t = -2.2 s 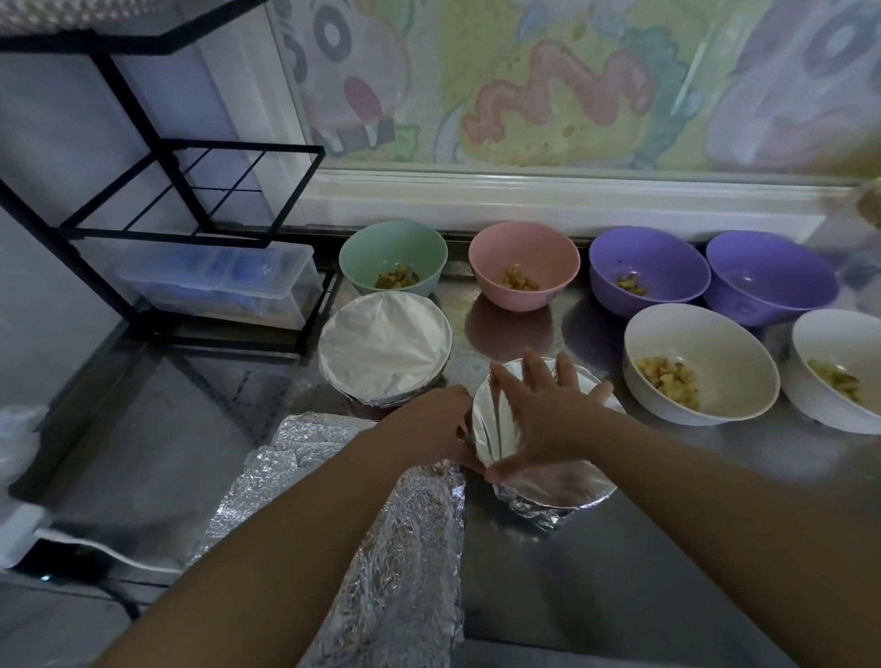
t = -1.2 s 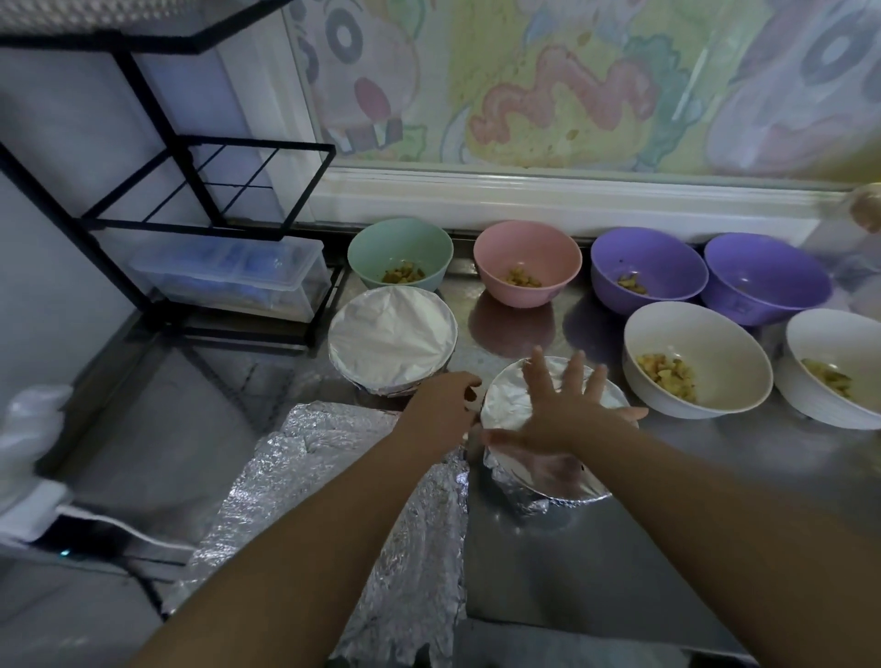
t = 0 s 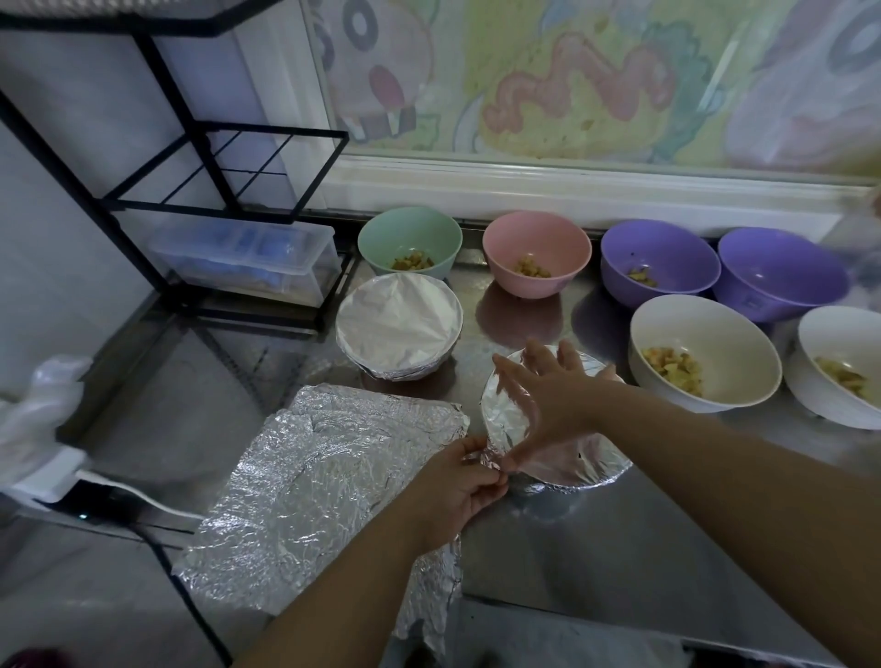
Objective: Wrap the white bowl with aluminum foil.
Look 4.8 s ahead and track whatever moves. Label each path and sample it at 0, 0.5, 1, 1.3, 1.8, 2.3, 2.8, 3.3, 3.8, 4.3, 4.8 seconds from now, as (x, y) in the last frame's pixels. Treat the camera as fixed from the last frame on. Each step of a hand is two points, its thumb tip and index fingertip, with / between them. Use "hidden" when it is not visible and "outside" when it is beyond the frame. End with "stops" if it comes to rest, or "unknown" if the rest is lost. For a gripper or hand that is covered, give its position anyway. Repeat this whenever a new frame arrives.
left hand: (501, 485)/(501, 452) (507, 463)/(497, 456) (506, 459)/(492, 435) (496, 447)/(488, 434) (485, 433)/(476, 428) (491, 465)/(481, 432) (489, 484)/(482, 457) (493, 461)/(484, 449) (491, 463)/(486, 457) (484, 459)/(508, 444) (462, 384)/(522, 406)

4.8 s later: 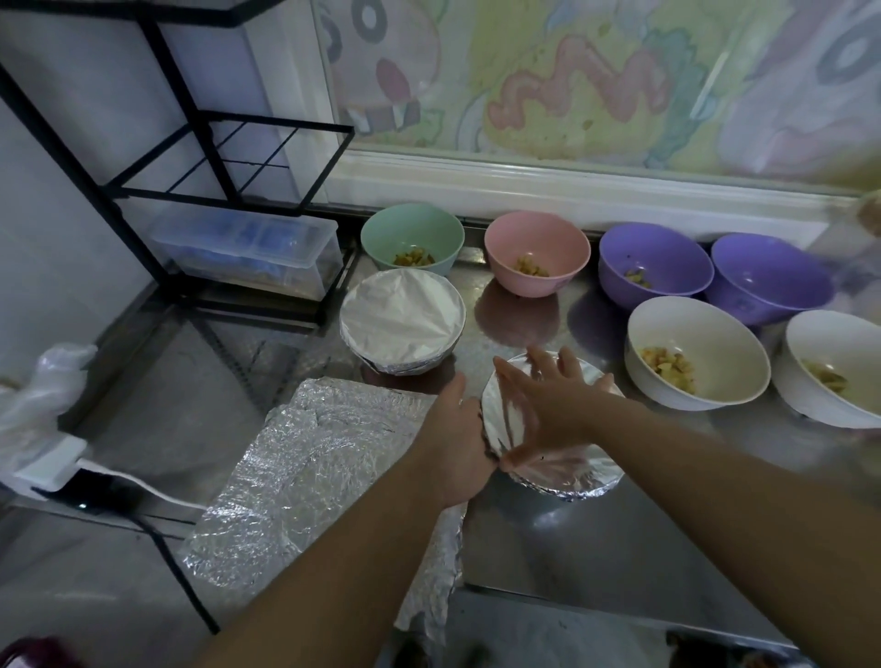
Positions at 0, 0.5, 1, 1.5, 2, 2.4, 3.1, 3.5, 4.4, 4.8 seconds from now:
left hand: (466, 378)/(524, 401) (478, 380)/(506, 394) (475, 406)/(487, 400) (446, 399)/(495, 392) (499, 477)/(511, 468) (522, 502)/(513, 483) (528, 493)/(523, 488) (519, 480)/(520, 480) (521, 486)/(505, 479) (515, 485)/(494, 480)
right hand: (499, 479)/(497, 359) (495, 477)/(497, 358) (472, 449)/(514, 352) (472, 440)/(519, 350) (504, 469)/(511, 359) (501, 473)/(508, 360) (499, 471)/(508, 359) (495, 469)/(511, 357) (485, 454)/(511, 354) (487, 456)/(515, 355)

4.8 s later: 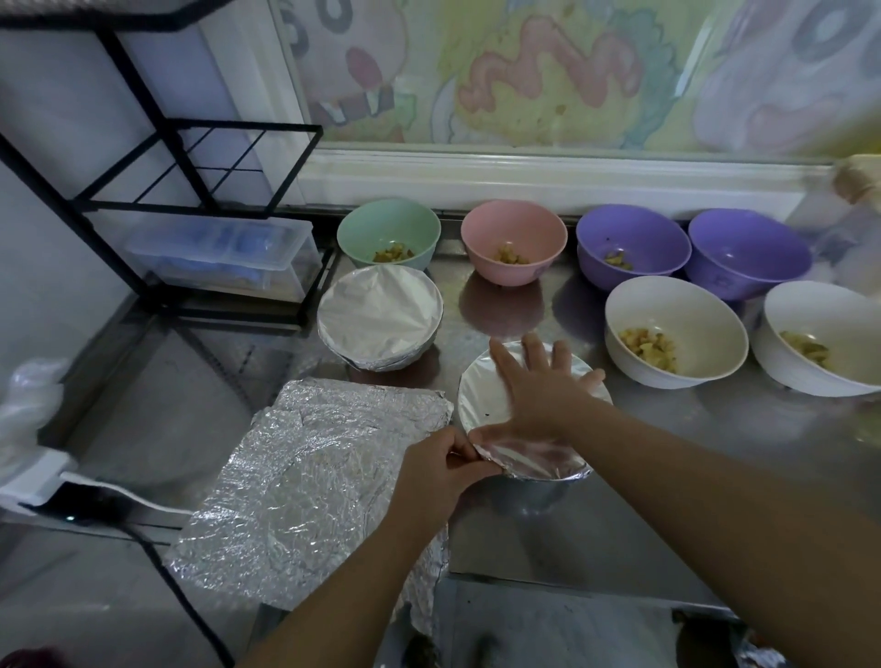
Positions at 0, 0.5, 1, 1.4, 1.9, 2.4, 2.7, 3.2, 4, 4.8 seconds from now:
foil-covered white bowl: (533, 415) (541, 408) (543, 400) (544, 398) (555, 395) (551, 381) (547, 376) (546, 375) (534, 357) (516, 316)
left hand: (497, 472)/(476, 468) (509, 478)/(503, 468) (492, 423)/(493, 436) (488, 432)/(488, 441) (493, 424)/(490, 434) (484, 388)/(480, 399) (480, 392)/(477, 400) (477, 386)/(473, 395) (470, 360)/(470, 369) (475, 373)/(473, 329)
right hand: (469, 445)/(494, 344) (501, 473)/(519, 362) (500, 455)/(505, 416) (508, 450)/(521, 458) (516, 440)/(525, 452) (532, 456)/(533, 425) (528, 431)/(535, 431) (542, 429)/(550, 438) (580, 394)/(587, 360) (563, 396)/(564, 383)

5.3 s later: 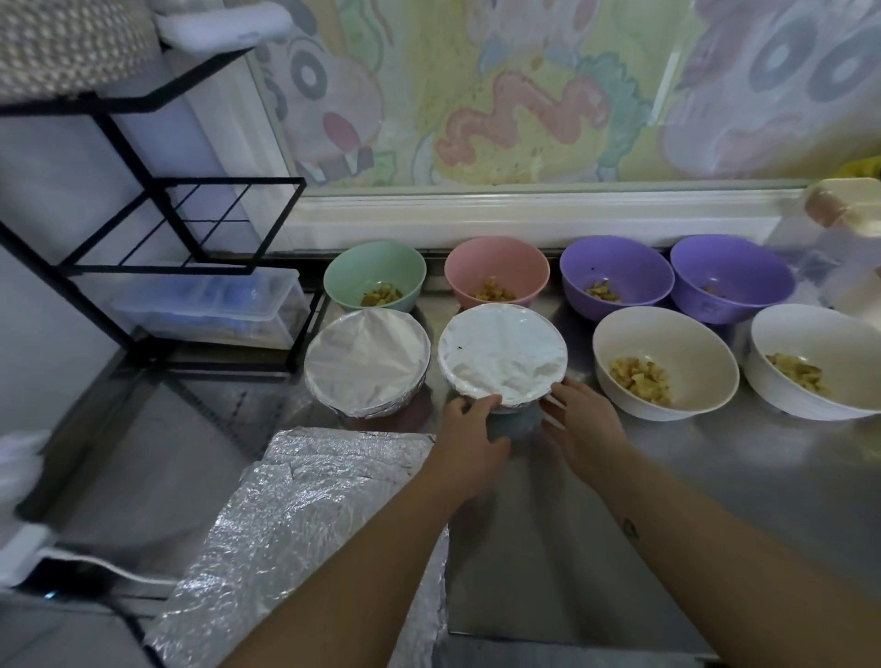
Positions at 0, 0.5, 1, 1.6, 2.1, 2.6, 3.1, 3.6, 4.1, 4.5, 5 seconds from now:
white bowl with diced food: (665, 362) (665, 362) (665, 362) (665, 362) (666, 357) (688, 432) (701, 490) stops
aluminum foil sheet: (308, 541) (335, 544) (347, 537) (414, 498) (476, 430) (522, 443) (611, 445) (635, 467) (658, 495) (665, 502) (668, 516)
left hand: (503, 441)/(496, 397) (372, 572)/(355, 490) (395, 566)/(367, 487) (397, 434)/(374, 385) (459, 348)/(439, 367) (499, 356)/(480, 379) (550, 403)/(535, 427) (567, 436)/(562, 449) (575, 456)/(544, 438) (691, 478)/(671, 419) (697, 592)/(654, 432)
right hand: (548, 392)/(545, 386) (433, 515)/(440, 475) (432, 516)/(445, 469) (480, 412)/(493, 427) (623, 403)/(634, 393) (652, 489)/(636, 479) (695, 436)/(730, 414) (714, 455)/(708, 448) (757, 475)/(755, 466) (672, 482)/(654, 427) (670, 474)/(681, 410)

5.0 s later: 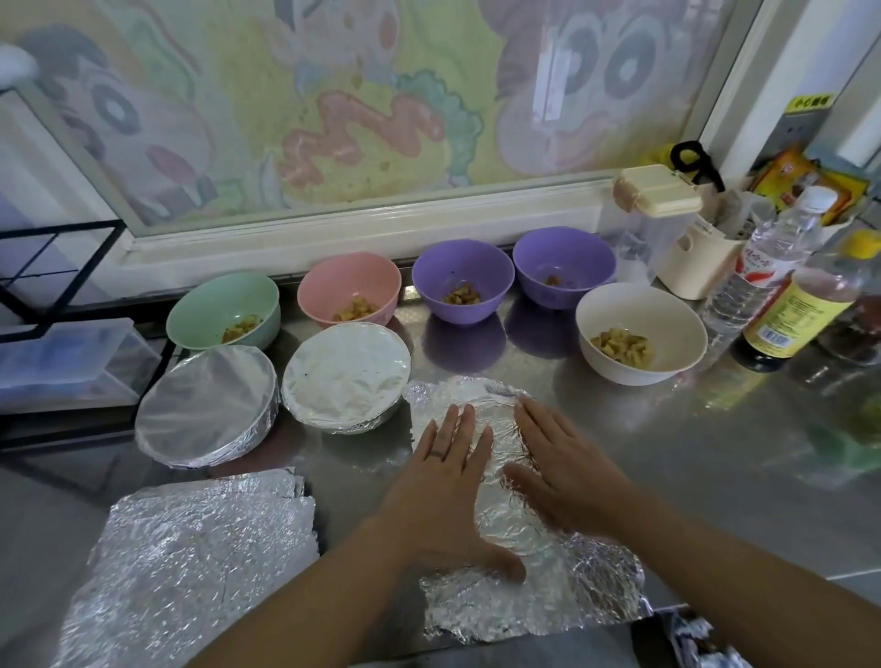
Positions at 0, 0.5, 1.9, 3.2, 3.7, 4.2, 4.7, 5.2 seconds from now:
white bowl with diced food: (507, 482) (507, 482) (507, 482) (495, 464) (505, 460) (508, 467) (506, 469) (505, 475)
aluminum foil sheet: (513, 503) (518, 505) (523, 509) (510, 475) (507, 469) (509, 478) stops
left hand: (522, 574)/(490, 427) (524, 578)/(491, 428) (529, 577)/(487, 423) (494, 473)/(450, 409) (449, 421)/(456, 393) (458, 434)/(451, 394) (481, 428)/(490, 400) (469, 471)/(428, 425)
right hand: (505, 464)/(518, 400) (518, 415)/(529, 435) (444, 389)/(456, 421) (541, 384)/(531, 373) (553, 415)/(529, 415) (550, 396)/(542, 381) (569, 454)/(574, 426) (557, 376)/(539, 375)

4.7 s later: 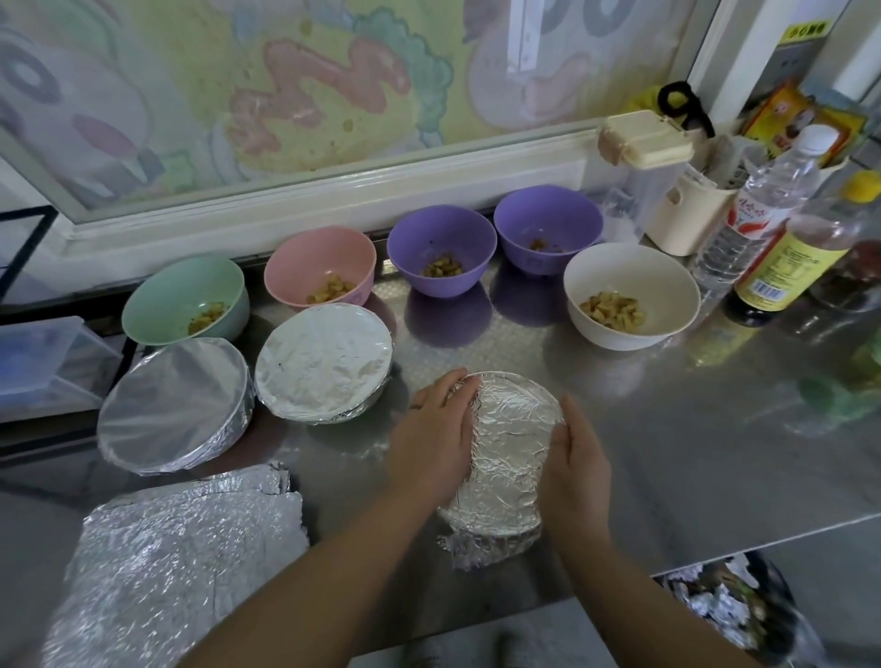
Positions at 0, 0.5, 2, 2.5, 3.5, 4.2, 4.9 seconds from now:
white bowl with diced food: (498, 452) (498, 458) (508, 456) (526, 438) stops
aluminum foil sheet: (498, 459) (501, 458) (508, 457) (524, 441) stops
left hand: (470, 408)/(478, 377) (460, 454)/(415, 409) (439, 444)/(418, 416) (453, 370)/(470, 357) (435, 466)/(453, 464) (467, 489)/(468, 502) (455, 471)/(457, 479)
right hand: (563, 428)/(566, 399) (547, 348)/(528, 348) (520, 386)/(506, 376) (565, 407)/(575, 390) (474, 501)/(456, 369) stops

